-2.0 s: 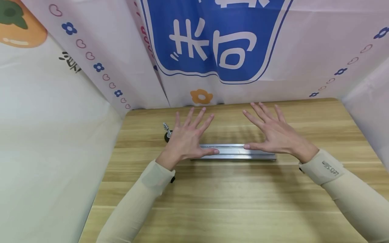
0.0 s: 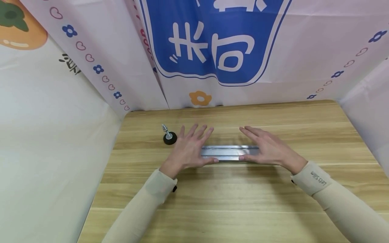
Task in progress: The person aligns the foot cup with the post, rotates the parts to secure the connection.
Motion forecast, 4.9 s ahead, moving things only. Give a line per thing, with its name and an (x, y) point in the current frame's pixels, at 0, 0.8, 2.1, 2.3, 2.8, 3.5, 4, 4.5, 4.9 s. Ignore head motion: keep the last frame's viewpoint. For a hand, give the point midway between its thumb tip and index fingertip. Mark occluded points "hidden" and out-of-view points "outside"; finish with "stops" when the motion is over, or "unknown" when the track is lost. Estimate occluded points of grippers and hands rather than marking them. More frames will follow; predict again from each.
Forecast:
left hand: (210, 143) (209, 151) (200, 153) (200, 153) (200, 153) (200, 153) (199, 148) (197, 145) (197, 143)
right hand: (234, 143) (234, 152) (234, 154) (234, 153) (234, 154) (234, 154) (233, 152) (232, 152) (230, 151)

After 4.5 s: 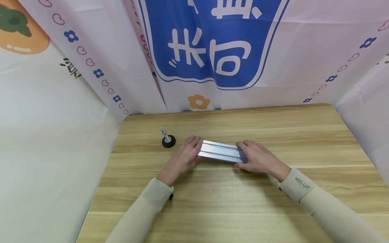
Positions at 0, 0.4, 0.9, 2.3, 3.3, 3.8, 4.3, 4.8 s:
silver aluminum post: (227, 153) (227, 152) (228, 150) (231, 149) (229, 146) (229, 142) (227, 140) (227, 139)
left hand: (196, 147) (196, 145) (197, 141) (205, 134) (208, 131) (206, 126) (206, 130) (205, 132)
right hand: (230, 154) (228, 153) (225, 148) (219, 141) (222, 142) (222, 140) (222, 137) (222, 136)

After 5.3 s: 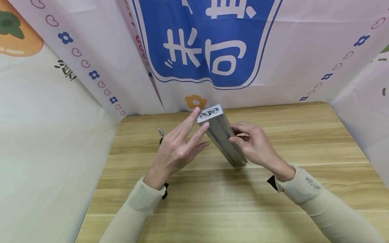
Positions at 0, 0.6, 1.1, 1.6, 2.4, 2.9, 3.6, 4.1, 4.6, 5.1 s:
left hand: (203, 134) (203, 136) (200, 138) (202, 141) (207, 134) (209, 132) stops

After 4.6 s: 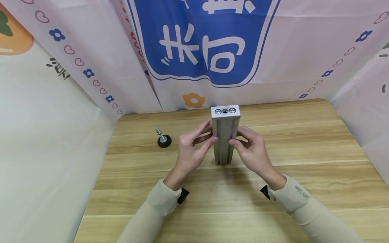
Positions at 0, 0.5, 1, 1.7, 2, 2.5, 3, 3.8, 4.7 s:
left hand: (208, 130) (208, 130) (200, 131) (183, 133) (174, 133) (157, 133) (144, 133) (149, 134) (160, 137)

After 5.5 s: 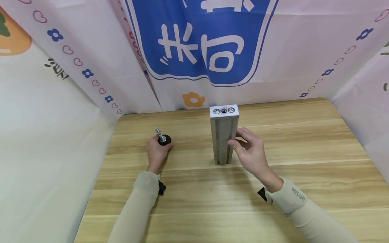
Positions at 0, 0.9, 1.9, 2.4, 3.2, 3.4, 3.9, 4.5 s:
black foot cup with threaded stem: (163, 138) (162, 137) (161, 136) (158, 136) (156, 133) (156, 133) (154, 132) (151, 130)
left hand: (163, 141) (162, 142) (161, 139) (159, 139) (158, 136) (157, 135) (151, 132) (149, 132)

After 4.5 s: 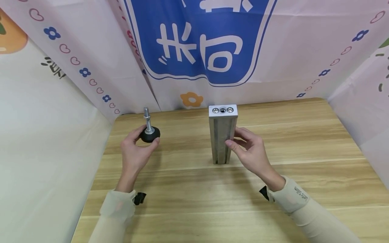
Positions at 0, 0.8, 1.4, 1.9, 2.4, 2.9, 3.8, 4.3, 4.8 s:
black foot cup with threaded stem: (150, 130) (149, 127) (147, 123) (146, 120) (144, 117) (142, 114) (144, 116) (147, 114) (152, 104)
left hand: (147, 131) (145, 130) (140, 126) (136, 123) (133, 120) (130, 117) (132, 113) (138, 110) (143, 99)
right hand: (221, 135) (222, 135) (223, 135) (226, 131) (229, 125) (230, 120) (227, 116) stops

